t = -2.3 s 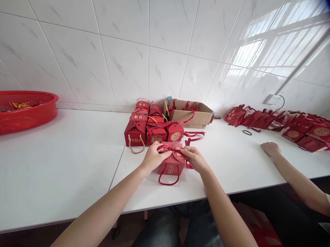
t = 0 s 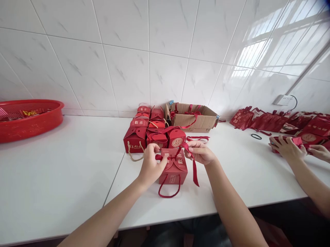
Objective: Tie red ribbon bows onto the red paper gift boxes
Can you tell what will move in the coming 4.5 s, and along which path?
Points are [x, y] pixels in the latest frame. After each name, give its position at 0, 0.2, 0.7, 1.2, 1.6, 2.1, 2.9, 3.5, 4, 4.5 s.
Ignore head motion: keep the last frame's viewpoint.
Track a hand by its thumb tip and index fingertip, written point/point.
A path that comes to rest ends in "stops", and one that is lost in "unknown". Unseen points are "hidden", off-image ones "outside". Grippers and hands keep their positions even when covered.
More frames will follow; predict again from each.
red paper gift box with cord handle: [173, 169] [175, 170] [176, 169] [176, 169] [176, 168] [173, 171] [173, 170] [171, 171] [171, 171] [167, 175]
red satin ribbon: [185, 150] [182, 147] [183, 149] [181, 152] [173, 150] [175, 148] [173, 149] [172, 151] [171, 151] [173, 160]
left hand: [165, 155]/[160, 152] [177, 155]/[174, 145] [180, 144]/[179, 145] [168, 156]/[163, 157] [171, 151]/[172, 153] [174, 142]/[171, 144] [171, 152]/[170, 149] [170, 152]/[170, 150] [173, 158]/[170, 156] [170, 158]/[172, 158]
right hand: [189, 150]/[184, 149] [187, 149]/[182, 148] [182, 149]/[179, 147] [180, 150]/[179, 152] [177, 156]/[173, 157] [173, 153]/[176, 162] [172, 154]/[173, 152] [172, 153]/[172, 160] [171, 153]/[172, 161] [181, 159]/[178, 159]

